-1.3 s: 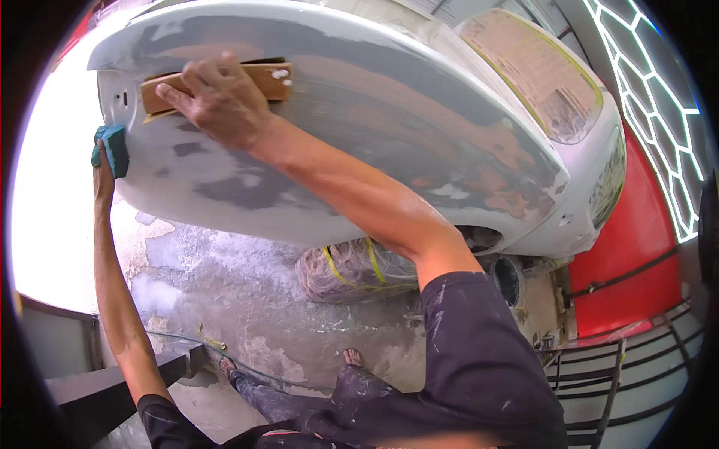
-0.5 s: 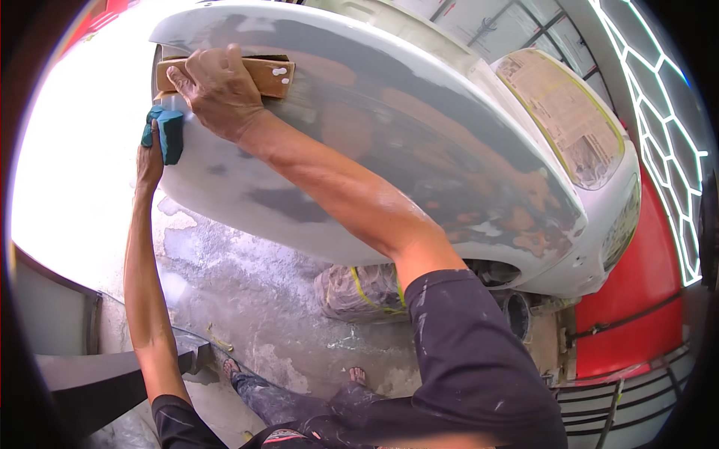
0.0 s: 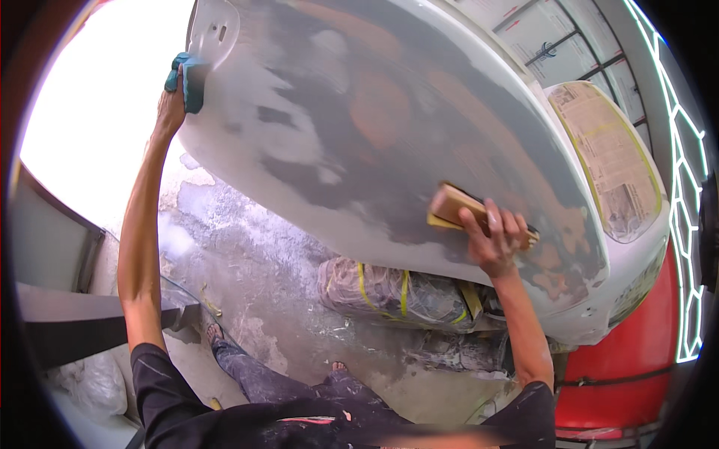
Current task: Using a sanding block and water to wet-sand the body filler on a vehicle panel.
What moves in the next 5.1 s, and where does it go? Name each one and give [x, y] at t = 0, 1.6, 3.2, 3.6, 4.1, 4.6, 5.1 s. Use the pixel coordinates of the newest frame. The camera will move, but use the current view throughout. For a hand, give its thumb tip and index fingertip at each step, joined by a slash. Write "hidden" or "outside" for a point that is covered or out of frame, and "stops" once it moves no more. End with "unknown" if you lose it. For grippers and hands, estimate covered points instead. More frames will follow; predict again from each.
wooden sanding block with sandpaper: [481, 218] [358, 286] [401, 407] [418, 388] [439, 371] [441, 375] [471, 381]
teal sponge: [189, 82] [137, 93] [512, 257] [465, 373] [438, 382] [455, 383] [463, 378]
left hand: [180, 71]/[184, 61] [136, 80]/[134, 80] [506, 276]/[526, 271] [475, 380]/[463, 371] [438, 387]/[455, 374] [459, 394]/[470, 375] [480, 375]/[466, 373]
right hand: [479, 221]/[461, 207] [351, 303]/[354, 277] [409, 414]/[406, 410] [433, 380]/[420, 372] [449, 367]/[440, 358] [454, 373]/[436, 369] [476, 383]/[468, 380]

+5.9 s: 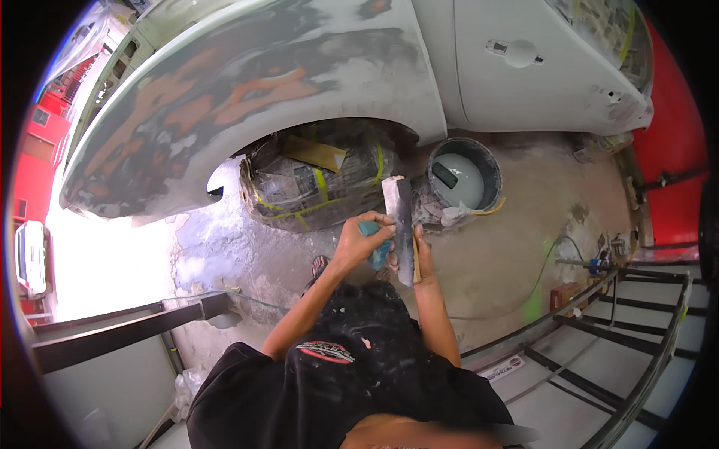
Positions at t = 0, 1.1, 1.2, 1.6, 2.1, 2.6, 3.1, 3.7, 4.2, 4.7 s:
wooden sanding block with sandpaper: [402, 230] [381, 239] [381, 237] [400, 227] [448, 219] [466, 224] [470, 226] [467, 221] [457, 221] [470, 218]
teal sponge: [376, 244] [361, 242] [361, 238] [383, 232] [414, 242] [431, 210] [446, 193] hidden hidden [359, 141]
left hand: [394, 228]/[391, 223] [368, 221]/[354, 203] [366, 221]/[351, 204] [390, 210]/[370, 195] [412, 218]/[401, 221] [432, 203]/[421, 201] [450, 186]/[435, 181] [445, 199]/[437, 191] [435, 207]/[425, 204] [364, 148]/[352, 146]
right hand: [419, 225]/[393, 231] [383, 238]/[380, 233] [382, 236]/[377, 230] [397, 219]/[389, 206] [445, 214]/[437, 209] [475, 210]/[461, 218] [481, 215]/[463, 221] [483, 213]/[463, 214] [476, 210]/[455, 211] [481, 207]/[462, 210]

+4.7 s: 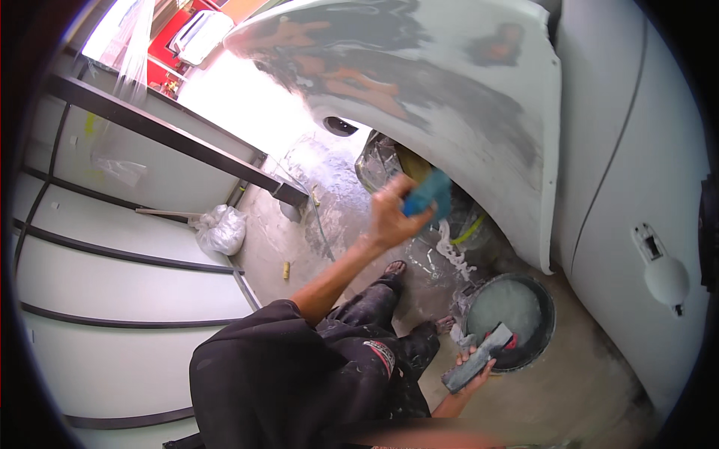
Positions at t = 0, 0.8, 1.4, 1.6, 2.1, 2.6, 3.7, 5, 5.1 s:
wooden sanding block with sandpaper: [477, 357] [376, 259] [358, 206] [353, 196] [328, 66] [267, 63] [253, 64] [283, 68] [269, 64]
teal sponge: [428, 196] [254, 75] [347, 167] [316, 151] [247, 88] [268, 75] [268, 77] stops
left hand: [427, 207]/[416, 195] [257, 76]/[250, 70] [353, 158]/[353, 169] [322, 147]/[318, 146] [242, 81]/[241, 80] [260, 68]/[260, 62] [261, 67]/[266, 61] [256, 71]/[259, 65] [256, 73]/[259, 68]
right hand: [496, 362]/[482, 345] [390, 247]/[372, 254] [369, 185]/[358, 191] [357, 181]/[351, 186] [341, 69]/[312, 60] [272, 65]/[262, 63] [248, 69]/[242, 65] [298, 70]/[278, 65] [279, 67]/[263, 65]

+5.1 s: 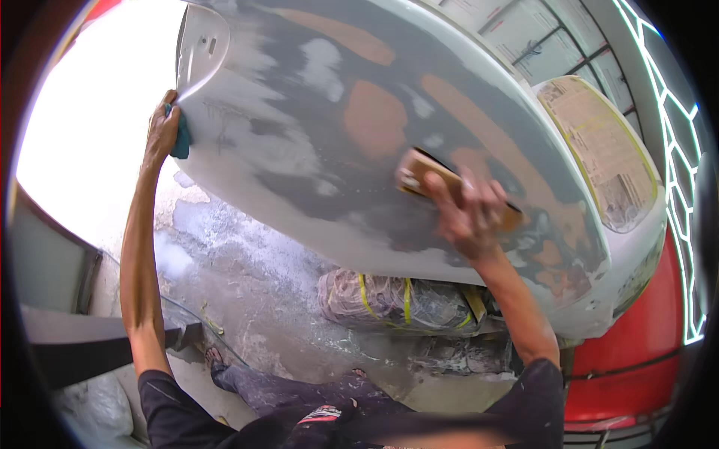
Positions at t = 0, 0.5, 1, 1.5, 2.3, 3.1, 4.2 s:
wooden sanding block with sandpaper: [458, 191] [383, 156] [268, 100] [492, 245] [448, 218] [436, 189] [506, 221]
teal sponge: [180, 134] [165, 136] [180, 137] [173, 128] [168, 135] [164, 132] [171, 139]
left hand: [168, 109]/[169, 96] [169, 103]/[173, 93] [181, 109]/[182, 90] [174, 97]/[176, 79] [164, 100]/[172, 93] stops
right hand: [434, 188]/[418, 169] [385, 165]/[355, 145] [252, 103]/[222, 84] [479, 230]/[462, 222] [445, 217]/[421, 205] [436, 192]/[406, 176] [494, 219]/[489, 202]

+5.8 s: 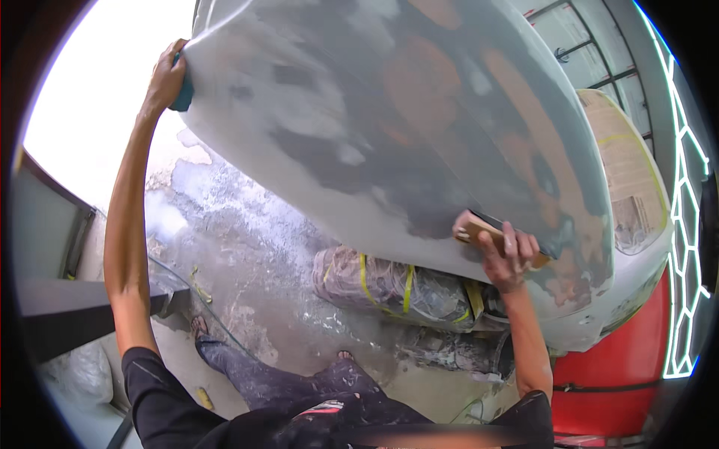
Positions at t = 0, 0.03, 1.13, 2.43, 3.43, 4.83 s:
wooden sanding block with sandpaper: [502, 240] [490, 227] [308, 64] [516, 256] [434, 156] [503, 165]
teal sponge: [182, 88] [186, 89] [195, 85] [160, 92] [190, 99] [177, 92]
left hand: [183, 54]/[190, 39] [183, 56]/[190, 40] [193, 54]/[201, 39] [155, 60]/[162, 41] [188, 71]/[193, 54] [175, 63]/[183, 47]
right hand: [488, 231]/[477, 221] [479, 227]/[468, 216] [265, 65]/[246, 38] [507, 254]/[499, 247] [428, 160]/[401, 132] [497, 172]/[491, 139]

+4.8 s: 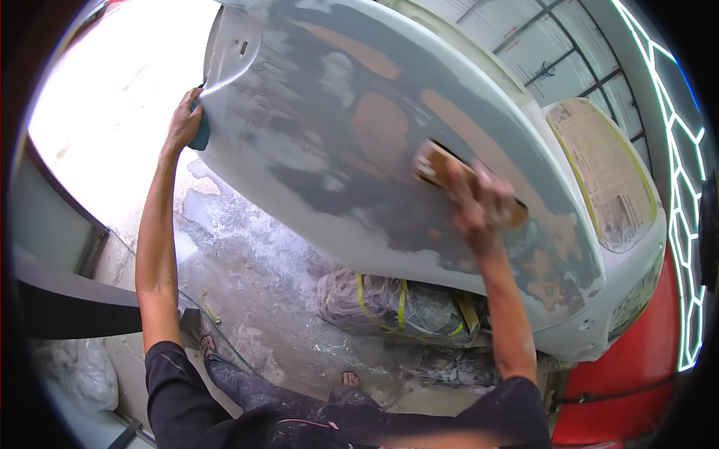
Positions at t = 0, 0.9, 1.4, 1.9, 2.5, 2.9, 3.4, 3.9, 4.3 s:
wooden sanding block with sandpaper: [470, 184] [517, 229] [299, 36] [524, 243] [385, 124] [464, 174] [432, 190] [367, 87] [497, 252]
teal sponge: [200, 129] [201, 127] [230, 127] [206, 133] [190, 133] [208, 139] [195, 128] [217, 131] [200, 126]
left hand: [198, 103]/[203, 89] [197, 100]/[201, 82] [230, 103]/[236, 87] [202, 106]/[205, 90] [185, 107]/[190, 92] [204, 111]/[208, 95] [193, 101]/[199, 88] [211, 104]/[215, 88] [198, 100]/[205, 84]
right hand: [467, 191]/[455, 163] [509, 233]/[511, 215] [272, 38]/[258, 12] [518, 248]/[523, 229] [362, 122]/[350, 93] [454, 179]/[444, 148] [422, 192]/[405, 170] [340, 84]/[318, 55] [492, 252]/[483, 241]

